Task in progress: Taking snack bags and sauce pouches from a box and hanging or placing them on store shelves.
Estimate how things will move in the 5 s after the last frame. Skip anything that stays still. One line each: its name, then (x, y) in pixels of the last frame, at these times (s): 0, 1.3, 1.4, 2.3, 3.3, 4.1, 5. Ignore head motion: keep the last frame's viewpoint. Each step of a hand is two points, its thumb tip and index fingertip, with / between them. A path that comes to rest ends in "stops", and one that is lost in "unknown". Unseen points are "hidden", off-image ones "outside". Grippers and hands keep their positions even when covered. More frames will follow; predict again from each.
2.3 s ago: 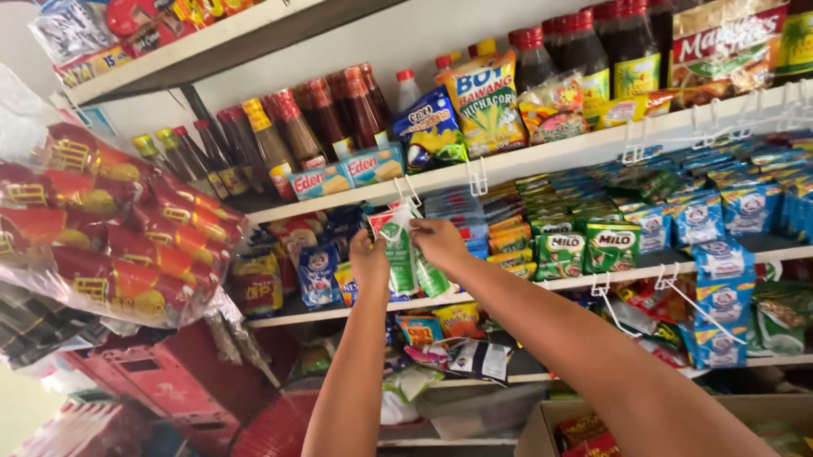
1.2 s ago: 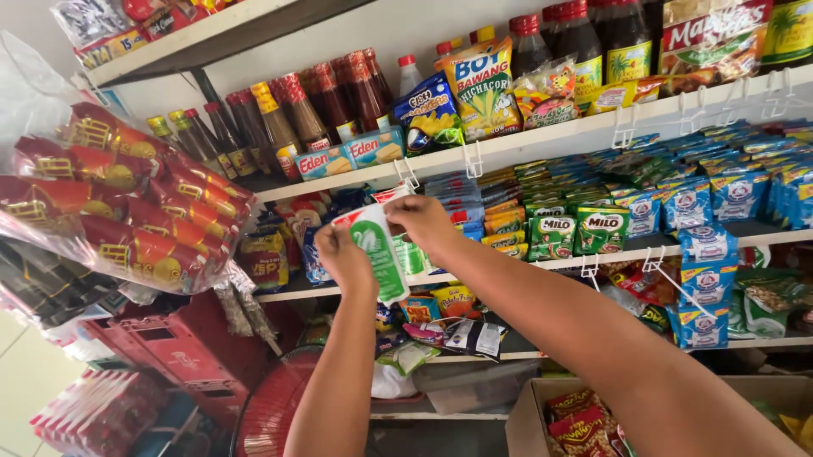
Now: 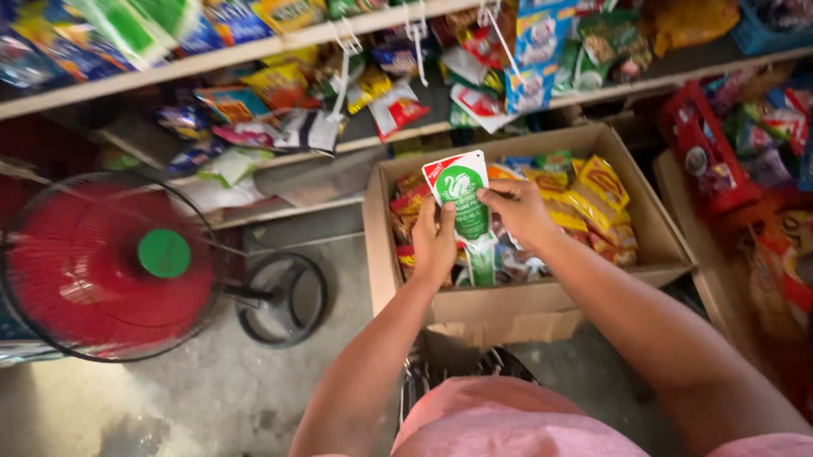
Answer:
green and white vinegar pouch with red corner: (462, 199) (476, 235) stops
green and white vinegar pouch: hidden outside outside outside outside (448, 116) (486, 212)
left hand: (450, 204)/(450, 202) (354, 153)/(361, 150) (284, 117)/(283, 107) outside outside (418, 116)/(417, 100) (471, 234)/(467, 219)
right hand: (480, 193)/(472, 192) (372, 143)/(363, 141) (306, 103)/(296, 101) outside outside (471, 137)/(460, 133) (499, 235)/(495, 219)

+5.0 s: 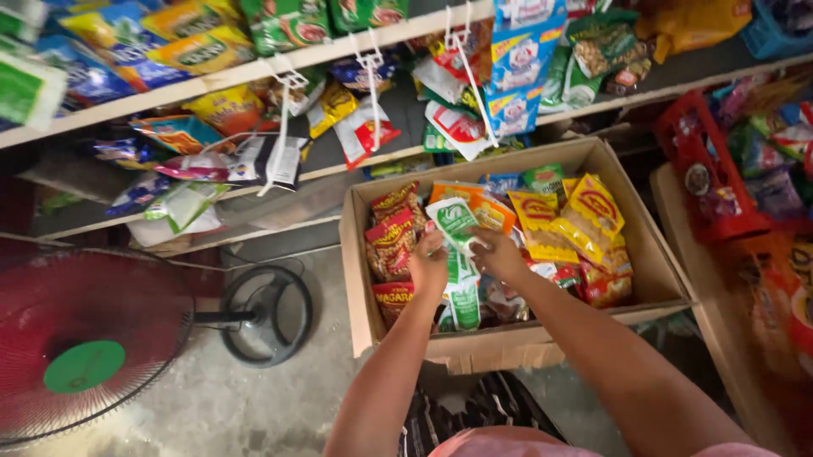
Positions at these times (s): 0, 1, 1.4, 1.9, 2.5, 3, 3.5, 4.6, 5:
green and white vinegar pouch: (456, 225) (443, 194) (443, 194) (443, 194) (443, 194) (443, 194) (443, 194) (443, 194) hidden
green and white vinegar pouch: outside outside outside outside outside outside (443, 240) (479, 222) (479, 222)
left hand: (441, 248)/(437, 232) outside outside outside outside outside (452, 280)/(439, 227) (461, 234)/(462, 225) (371, 216)/(373, 207)
right hand: (471, 248)/(467, 230) outside outside outside outside (93, 152)/(73, 114) (470, 246)/(461, 242) (471, 248)/(465, 231) (385, 220)/(372, 211)

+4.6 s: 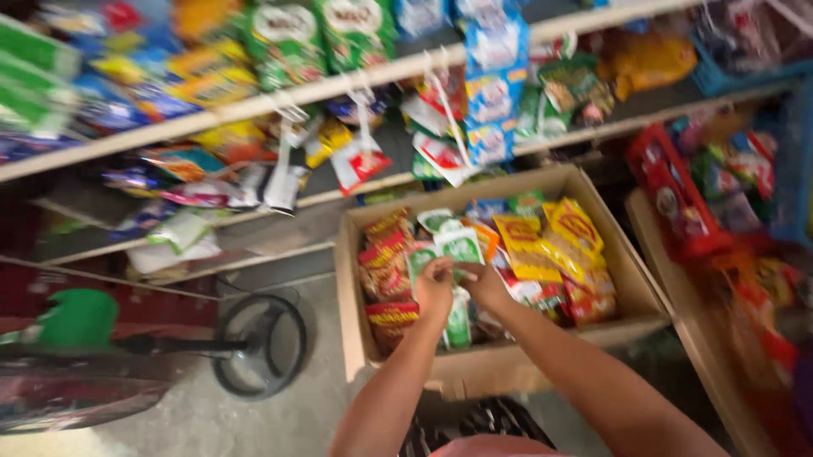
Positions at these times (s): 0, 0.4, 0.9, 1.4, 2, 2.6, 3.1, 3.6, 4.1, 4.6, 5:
bunch of green and white vinegar pouches with red corners: (32, 79) (32, 79) (32, 79) (6, 73) outside outside outside outside (424, 279) (466, 303) (460, 254)
left hand: (449, 269)/(450, 260) (358, 254)/(361, 246) outside outside outside outside outside outside (383, 292)/(373, 282) (457, 301)/(443, 282) (445, 286)/(443, 268)
right hand: (459, 282)/(453, 265) (372, 257)/(360, 248) (61, 136)/(50, 122) outside outside outside outside outside (431, 296)/(425, 275) (474, 310)/(469, 300) (459, 283)/(465, 257)

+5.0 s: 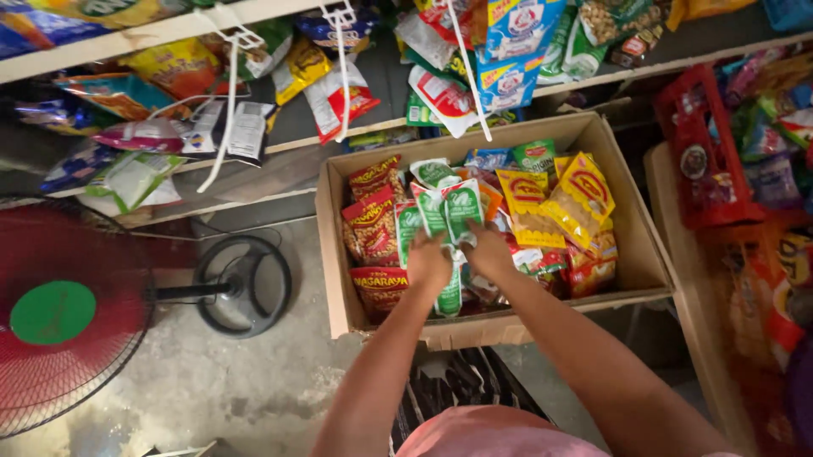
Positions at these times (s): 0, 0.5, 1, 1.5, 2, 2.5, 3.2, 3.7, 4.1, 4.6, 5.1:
green and white vinegar pouch with red corner: outside outside outside outside outside outside outside outside hidden (264, 230) (515, 263)
left hand: (445, 250)/(443, 229) (423, 262)/(419, 235) (78, 300)/(55, 270) unknown
right hand: (461, 246)/(468, 216) (430, 262)/(425, 246) (153, 290)/(118, 268) outside outside unknown

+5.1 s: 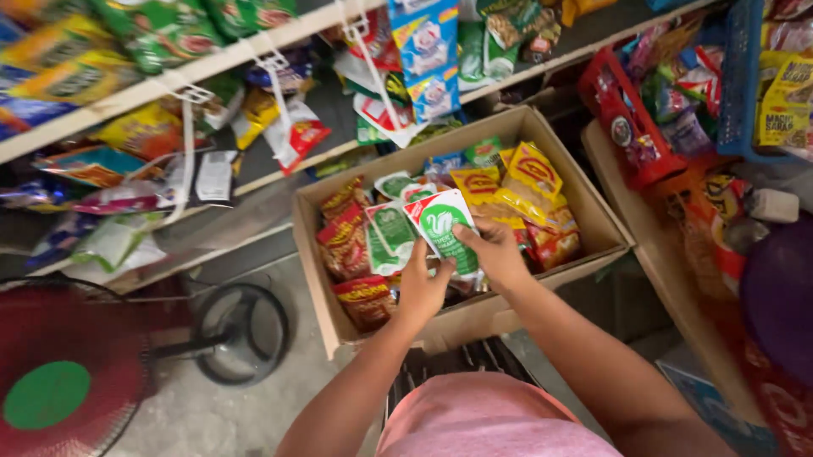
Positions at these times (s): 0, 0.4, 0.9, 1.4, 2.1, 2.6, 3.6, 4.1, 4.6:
green and white vinegar pouch with red corner: (446, 231) (452, 228) (430, 198) (405, 201) (408, 213) stops
yellow snack bag with red logo: (483, 193) (483, 193) (483, 193) (483, 188) (471, 224) (499, 230) (222, 129) (97, 27) outside
left hand: (452, 259)/(438, 232) (453, 244)/(442, 232) (452, 268)/(449, 237) (424, 250)/(427, 230) (453, 233)/(454, 225) (463, 241)/(462, 243) outside outside unknown
right hand: (457, 230)/(450, 227) (467, 237)/(462, 222) (477, 258)/(459, 237) (495, 239)/(497, 227) (474, 286)/(467, 275) (537, 188)/(560, 150) outside outside unknown

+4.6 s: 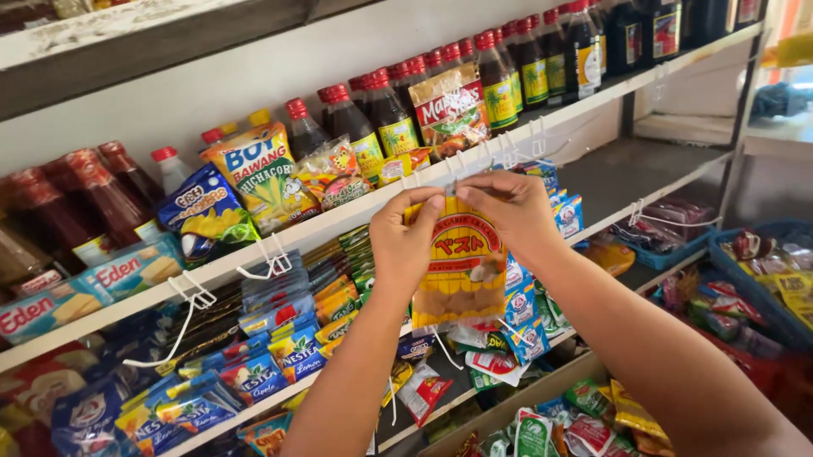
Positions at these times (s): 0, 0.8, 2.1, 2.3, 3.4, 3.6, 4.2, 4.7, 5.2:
yellow snack bag with red logo: (459, 263) (478, 262) (444, 245) (433, 241) stops
yellow snack bag with red logo: (639, 416) (639, 416) (639, 416) (639, 416) (639, 416) (626, 428) outside (625, 415) (550, 399)
left hand: (440, 202)/(442, 197) (441, 199)/(443, 198) (428, 280)/(382, 263) (429, 290)/(385, 272) outside/(624, 438) (624, 446)/(606, 422) outside/(591, 453) (629, 450)/(600, 414) (535, 366)/(529, 359)
right hand: (464, 194)/(459, 188) (467, 193)/(462, 191) (475, 281)/(465, 233) (480, 290)/(474, 242) outside/(652, 450) outside/(653, 451) outside (652, 405)/(638, 410) (586, 391)/(574, 389)

